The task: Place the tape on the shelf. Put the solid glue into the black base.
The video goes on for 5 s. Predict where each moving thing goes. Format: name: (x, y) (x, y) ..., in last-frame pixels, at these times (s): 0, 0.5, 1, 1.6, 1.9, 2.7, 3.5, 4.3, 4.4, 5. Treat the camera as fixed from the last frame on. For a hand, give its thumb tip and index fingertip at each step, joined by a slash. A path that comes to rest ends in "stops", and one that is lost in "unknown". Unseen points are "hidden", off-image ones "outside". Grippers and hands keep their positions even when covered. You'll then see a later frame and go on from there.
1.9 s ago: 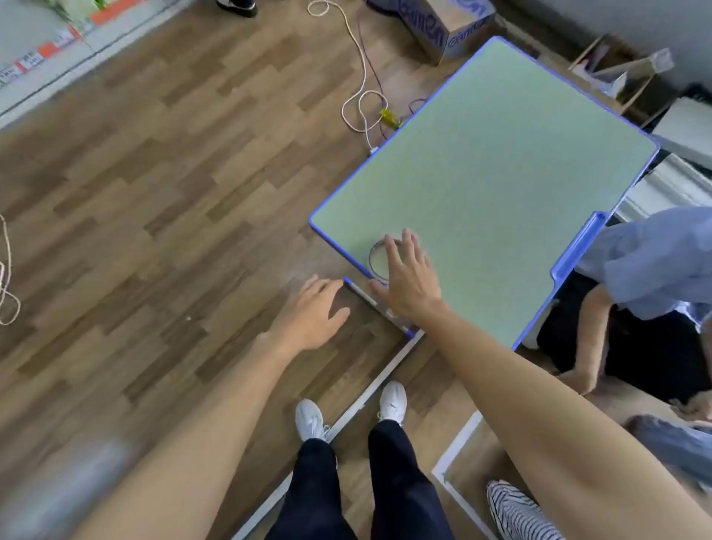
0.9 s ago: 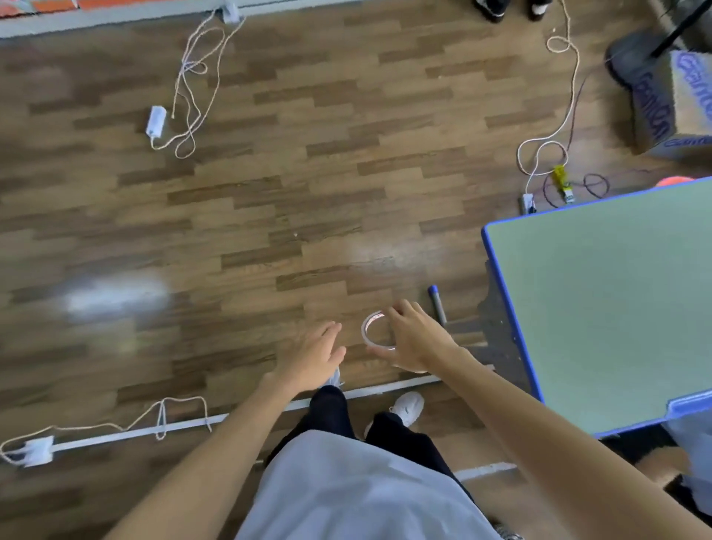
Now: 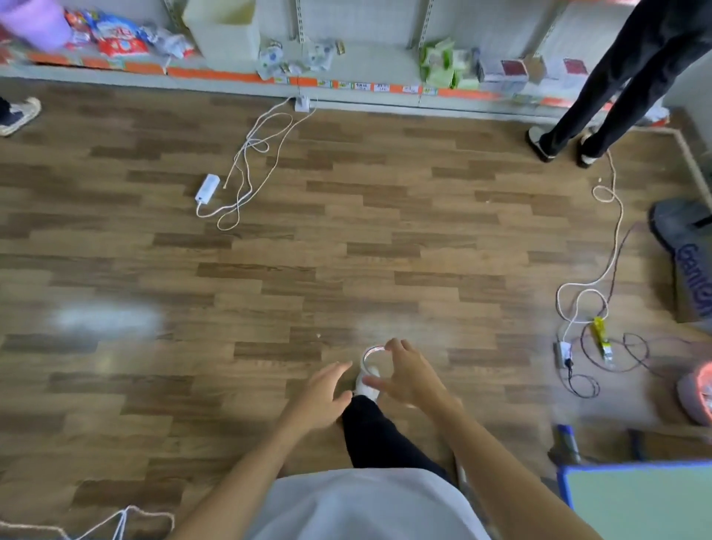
white tape roll: (377, 363) (378, 225) (360, 101) outside outside outside outside stops
left hand: (347, 390)/(347, 359) (343, 230)/(339, 215) (329, 86)/(329, 79) outside outside outside outside outside outside outside
right hand: (364, 379)/(385, 351) (366, 228)/(380, 213) (347, 98)/(364, 94) outside outside outside outside outside outside outside

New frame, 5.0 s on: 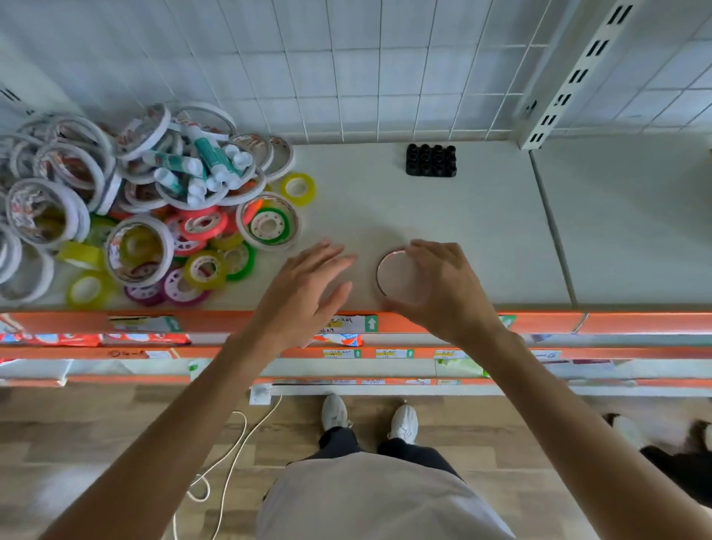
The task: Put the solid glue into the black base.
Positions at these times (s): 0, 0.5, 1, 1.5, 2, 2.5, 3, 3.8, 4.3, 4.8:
white tape roll: (404, 277) (362, 242) stops
green and white glue stick: (212, 157) (212, 157) (212, 157) (212, 157) (205, 149) (203, 151) (309, 164) (442, 138) (433, 128) (426, 150)
green and white glue stick: (176, 163) (176, 163) (176, 163) (176, 163) (177, 165) (167, 168) (206, 130) (398, 161) (397, 139) (405, 146)
left hand: (347, 282)/(352, 257) (311, 271)/(312, 240) (244, 258)/(241, 220) (157, 176)/(146, 121) (175, 164)/(185, 133) (180, 158)/(180, 155) (206, 159)/(216, 153) (405, 181)/(393, 167) (402, 159)/(395, 145) (408, 164)/(400, 151)
right hand: (384, 309)/(408, 256) (344, 266)/(368, 216) (313, 245)/(339, 196) (206, 154)/(209, 133) (197, 151)/(212, 144) (201, 167)/(213, 143) (306, 181)/(311, 162) (437, 151)/(448, 134) (435, 134)/(439, 119) (428, 158)/(431, 147)

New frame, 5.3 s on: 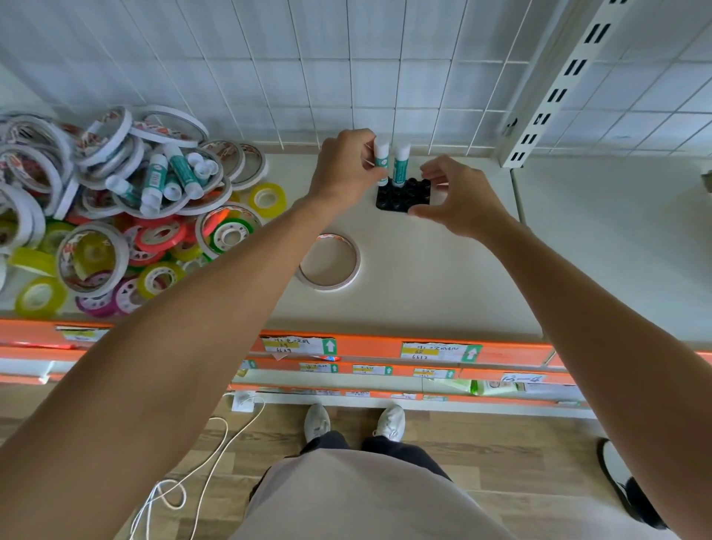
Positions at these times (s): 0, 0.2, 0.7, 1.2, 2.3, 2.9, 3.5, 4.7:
green and white glue stick: hidden hidden hidden hidden hidden (135, 176) (147, 169) (401, 210)
green and white glue stick: (125, 191) (125, 191) (125, 191) (125, 191) hidden hidden (71, 176) (345, 200)
left hand: (379, 177)/(370, 167) (381, 176)/(372, 167) (380, 179)/(374, 169) (377, 191)/(377, 179) (183, 225)/(177, 189) (111, 192)/(109, 167) (73, 176)/(65, 172) (340, 202)/(347, 199)
right hand: (408, 213)/(423, 173) (409, 212)/(421, 171) (411, 211)/(420, 172) (412, 209)/(422, 169) (233, 233)/(234, 183) (130, 178)/(154, 178) (146, 183)/(165, 163) (399, 229)/(409, 212)

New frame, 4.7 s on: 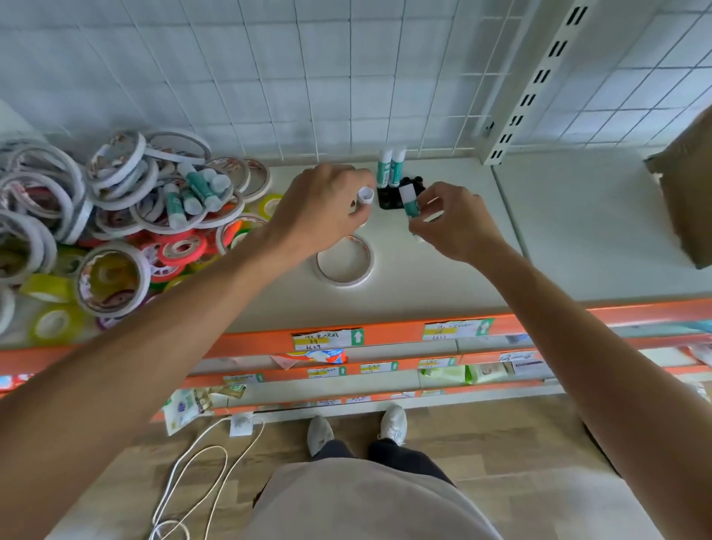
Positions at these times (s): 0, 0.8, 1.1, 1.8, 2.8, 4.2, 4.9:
green and white glue stick: (411, 206) (412, 157) (412, 165) (409, 165) hidden (411, 164) (411, 164)
green and white glue stick: (365, 199) (384, 193) (388, 188) (393, 187) (405, 175) (424, 161) (426, 161)
left hand: (362, 201)/(366, 198) (385, 189)/(384, 188) (391, 185)/(390, 184) (397, 185)/(396, 181) (388, 191)/(391, 181) (391, 209)/(396, 176) (361, 234)/(368, 201)
right hand: (410, 223)/(417, 207) (414, 167)/(415, 154) (413, 176)/(416, 166) (412, 176)/(414, 167) (423, 176)/(429, 156) (424, 158)/(431, 149) (394, 217)/(402, 190)

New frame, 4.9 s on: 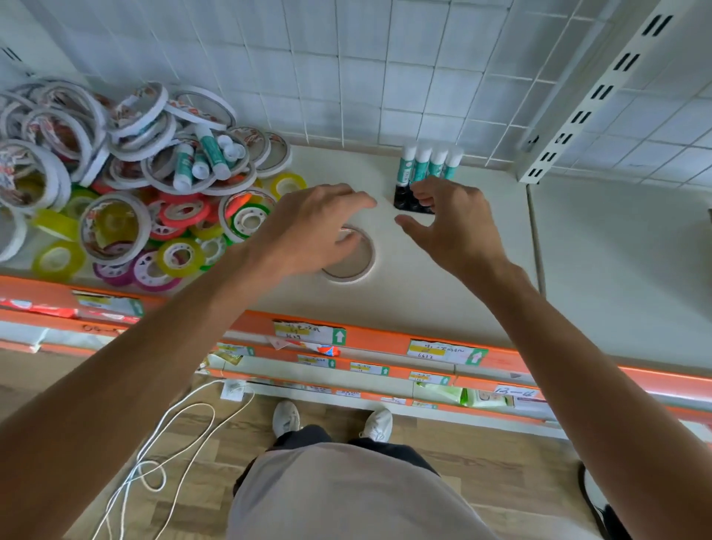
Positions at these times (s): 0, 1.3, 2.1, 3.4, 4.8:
green and white glue stick: (212, 153) hidden (256, 172) (417, 171) (414, 175)
green and white glue stick: (184, 166) (169, 159) (178, 165) (389, 165) (399, 164)
left hand: (358, 231)/(373, 198) (184, 157)/(187, 157) (195, 188)/(189, 158) (386, 180)/(378, 172) (387, 181)/(386, 167)
right hand: (398, 219)/(414, 192) (178, 138)/(206, 136) (238, 165)/(253, 164) (419, 171)/(426, 163) (404, 155)/(412, 149)

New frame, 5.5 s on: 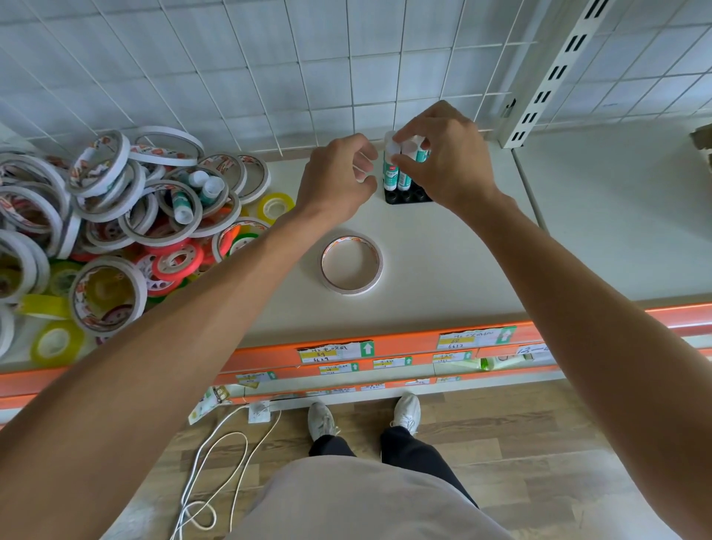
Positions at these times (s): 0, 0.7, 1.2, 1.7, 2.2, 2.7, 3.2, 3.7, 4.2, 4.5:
green and white glue stick: (210, 190) (210, 190) (210, 190) (210, 187) (215, 200) (213, 202) (289, 199) (428, 206) (446, 157) (439, 160)
green and white glue stick: (181, 206) (181, 206) (181, 206) (176, 201) (158, 217) (167, 216) (225, 202) (355, 209) (377, 196) (372, 201)
left hand: (369, 181)/(371, 164) (379, 185)/(379, 162) (310, 195)/(309, 171) (186, 201)/(177, 196) (157, 226)/(146, 212) (171, 224)/(151, 215) (218, 211)/(220, 191) (351, 228)/(344, 213) (373, 212)/(368, 198) (374, 218)/(364, 205)
right hand: (392, 158)/(395, 141) (407, 173)/(399, 141) (334, 184)/(327, 152) (207, 197)/(212, 173) (220, 203)/(234, 191) (230, 222)/(236, 203) (300, 217)/(297, 201) (425, 228)/(434, 210) (443, 171)/(450, 157) (434, 174)/(442, 163)

